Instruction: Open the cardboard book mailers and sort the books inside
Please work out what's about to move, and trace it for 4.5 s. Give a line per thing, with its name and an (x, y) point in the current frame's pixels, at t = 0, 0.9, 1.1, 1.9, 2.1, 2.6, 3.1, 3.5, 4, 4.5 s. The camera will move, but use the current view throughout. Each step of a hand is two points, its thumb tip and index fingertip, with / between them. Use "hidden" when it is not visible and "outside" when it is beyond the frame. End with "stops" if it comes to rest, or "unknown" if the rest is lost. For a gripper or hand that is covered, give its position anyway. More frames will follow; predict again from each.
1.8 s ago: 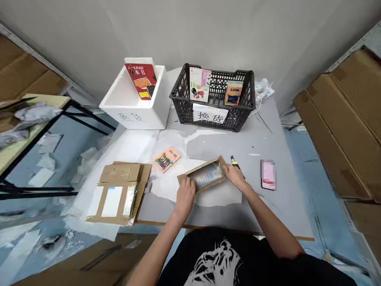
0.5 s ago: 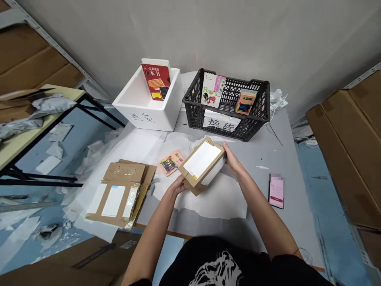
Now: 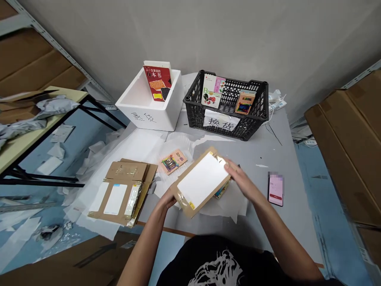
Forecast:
small cardboard mailer box with white label: (201, 182) (220, 195) (215, 198) (212, 184) (209, 183) (209, 183) stops
black and yellow utility knife: (247, 179) (247, 179) (247, 179) (241, 173) (242, 171) (239, 166) (250, 163) (235, 177) (228, 175) (226, 177)
left hand: (186, 178)/(189, 175) (225, 207)/(215, 184) (221, 210)/(216, 185) (215, 195)/(211, 176) (213, 196)/(209, 177) stops
right hand: (223, 165)/(219, 157) (231, 188)/(228, 183) (236, 188)/(228, 184) (242, 182)/(244, 178) (242, 178)/(246, 176) (242, 174)/(243, 170) (249, 161)/(249, 160) (239, 184)/(233, 175) (234, 183)/(228, 174) (233, 182)/(227, 175)

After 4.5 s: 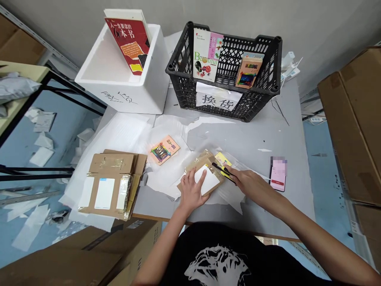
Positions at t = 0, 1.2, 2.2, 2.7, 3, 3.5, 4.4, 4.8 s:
small cardboard mailer box with white label: (202, 177) (204, 179) (203, 174) (208, 174) (208, 166) (210, 168) (212, 170) (204, 169)
black and yellow utility knife: (224, 172) (225, 179) (238, 189) (213, 169) (209, 166) (217, 182) (251, 194) (246, 190)
left hand: (209, 191)/(205, 171) (210, 192)/(208, 172) (214, 185)/(198, 166) (212, 177)/(206, 163) (209, 170)/(203, 157) (207, 168)/(201, 157) (216, 169)/(228, 162) (216, 182)/(220, 153)
right hand: (232, 176)/(224, 167) (248, 199)/(228, 179) (247, 201)/(242, 180) (223, 180)/(217, 163) (213, 174)/(212, 159) (228, 195)/(219, 177) (258, 206)/(255, 187) (251, 199)/(248, 180)

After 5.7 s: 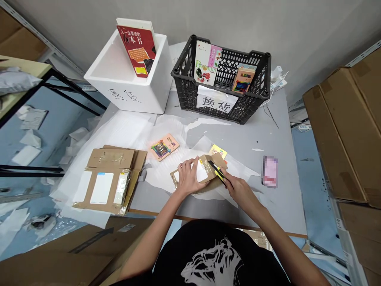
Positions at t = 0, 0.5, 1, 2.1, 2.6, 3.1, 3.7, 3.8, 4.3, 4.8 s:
small cardboard mailer box with white label: (201, 172) (200, 172) (201, 173) (202, 174) (196, 177) (181, 186) (181, 188) (182, 189) (175, 192) (170, 189)
black and yellow utility knife: (217, 172) (216, 172) (219, 173) (224, 185) (235, 150) (227, 160) stops
left hand: (207, 181)/(198, 157) (207, 181)/(197, 157) (208, 181)/(199, 157) (210, 182)/(203, 159) (208, 184)/(199, 160) (192, 185)/(183, 167) (173, 185)/(174, 175) (168, 183)/(171, 177) (163, 187)/(164, 187) (157, 194)/(165, 186)
right hand: (225, 180)/(219, 168) (224, 180)/(217, 168) (227, 180)/(219, 169) (236, 196)/(225, 180) (242, 162)/(235, 150) (211, 172)/(212, 162) (191, 185)/(196, 175) (191, 185)/(195, 175) unknown

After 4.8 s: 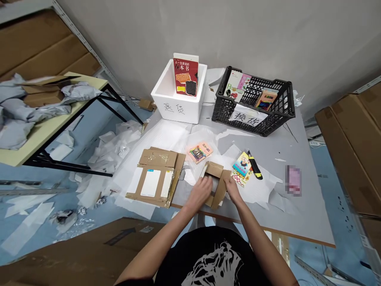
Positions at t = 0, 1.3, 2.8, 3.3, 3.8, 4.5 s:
stack of flattened cardboard mailers: (155, 177) (166, 172) (166, 178) (167, 178) stops
left hand: (207, 186)/(210, 181) (149, 203)/(155, 186) (149, 201)/(145, 200) (147, 198)/(140, 202) (142, 198)/(140, 199) (147, 195)/(141, 200)
right hand: (223, 177)/(223, 172) (174, 161)/(174, 155) (156, 160)/(157, 158) unknown

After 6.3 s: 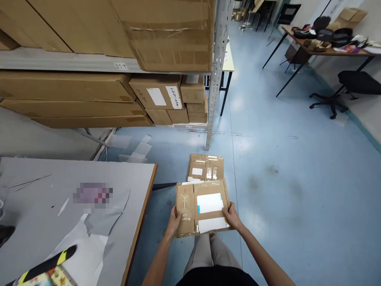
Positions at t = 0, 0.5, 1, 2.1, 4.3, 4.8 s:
stack of flattened cardboard mailers: (203, 207) (204, 179) (210, 174) (226, 174) (203, 168) (204, 171)
left hand: (183, 208)/(178, 204) (189, 182)/(187, 180) (197, 176)/(196, 175) (195, 175)/(188, 173) (192, 170)/(191, 170) (193, 189)/(192, 188)
right hand: (223, 207)/(227, 203) (218, 181)/(221, 180) (220, 177)/(221, 176) (234, 177)/(235, 176) (212, 172)/(213, 173) (211, 176)/(211, 177)

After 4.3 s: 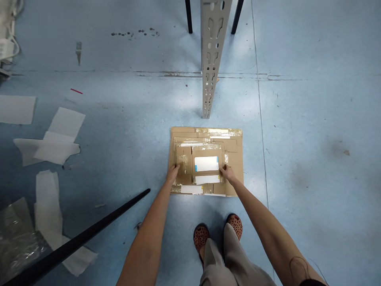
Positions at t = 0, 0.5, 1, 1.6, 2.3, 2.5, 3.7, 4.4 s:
stack of flattened cardboard mailers: (200, 163) (202, 174) (202, 174) hidden hidden hidden hidden hidden
left hand: (178, 166)/(176, 165) (173, 243)/(174, 231) unknown
right hand: (220, 168)/(220, 169) (227, 209)/(225, 204) unknown

